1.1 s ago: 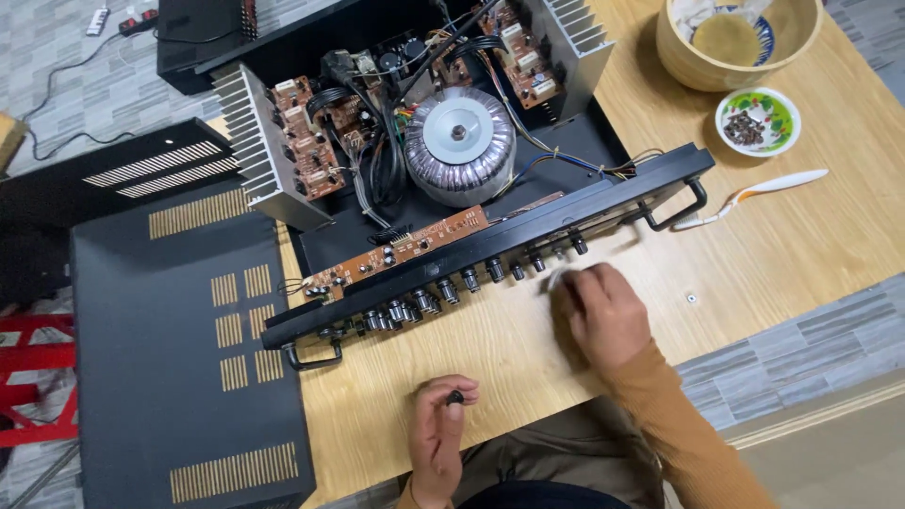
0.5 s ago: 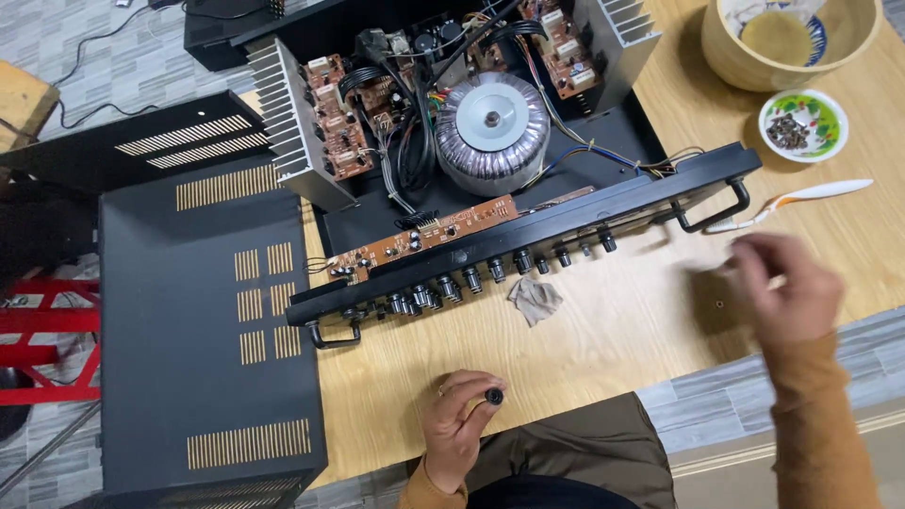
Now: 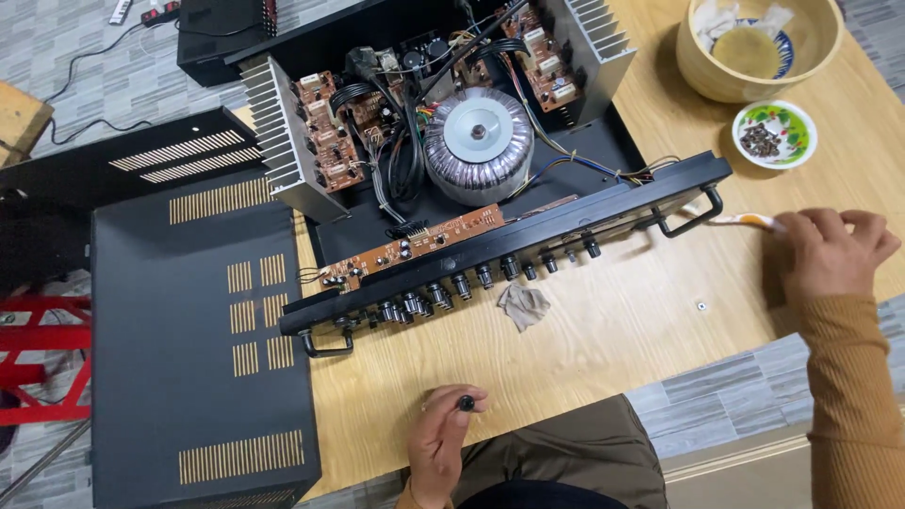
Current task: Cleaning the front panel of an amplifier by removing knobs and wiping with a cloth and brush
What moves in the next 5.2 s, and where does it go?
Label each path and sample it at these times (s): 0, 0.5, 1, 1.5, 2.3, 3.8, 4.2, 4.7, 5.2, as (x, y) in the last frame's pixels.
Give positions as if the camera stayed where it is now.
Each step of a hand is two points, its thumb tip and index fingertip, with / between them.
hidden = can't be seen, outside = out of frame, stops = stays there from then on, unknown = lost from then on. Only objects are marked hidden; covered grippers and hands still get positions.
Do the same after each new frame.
white and orange toothbrush: (766, 222) (661, 246) (624, 239) (614, 244) (654, 242) (643, 254) (638, 243) (646, 253) (625, 244)
small black knob: (465, 403) (447, 397) (429, 412) (428, 399) (410, 413) (434, 394) (434, 392) (440, 395) (443, 396)
left hand: (461, 410)/(478, 394) (447, 407)/(450, 387) (415, 411)/(450, 424) (424, 404)/(447, 390) (401, 410)/(426, 423) (433, 404)/(435, 382) (437, 403)/(436, 381) (441, 404)/(442, 383) (447, 405)/(445, 385)
right hand: (797, 246)/(781, 223) (689, 254)/(693, 249) (661, 241)/(661, 240) (654, 237)/(655, 237) (661, 246)/(702, 244) (656, 256)/(697, 253) (642, 247)/(684, 245) (634, 259)/(683, 261) (620, 249)/(658, 240)

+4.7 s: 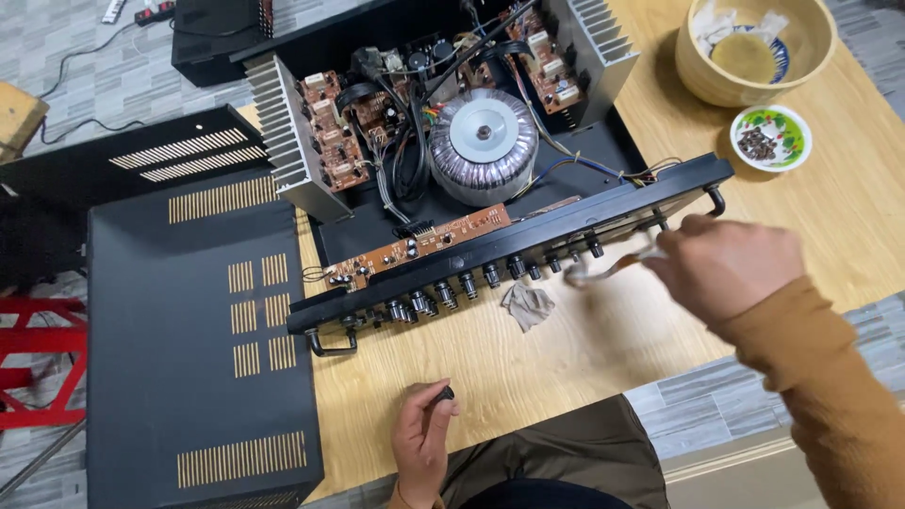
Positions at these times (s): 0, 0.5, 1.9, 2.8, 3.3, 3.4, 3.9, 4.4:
white and orange toothbrush: (652, 252) (632, 243) (645, 235) (646, 233) (640, 233) (661, 223) (647, 234) (639, 237)
right hand: (639, 259)/(687, 260) (625, 248)/(662, 240) (649, 244)/(691, 239) (648, 237)/(680, 231) (652, 236)/(678, 230) (666, 229)/(688, 218) (656, 235)/(693, 235) (646, 239)/(682, 242)

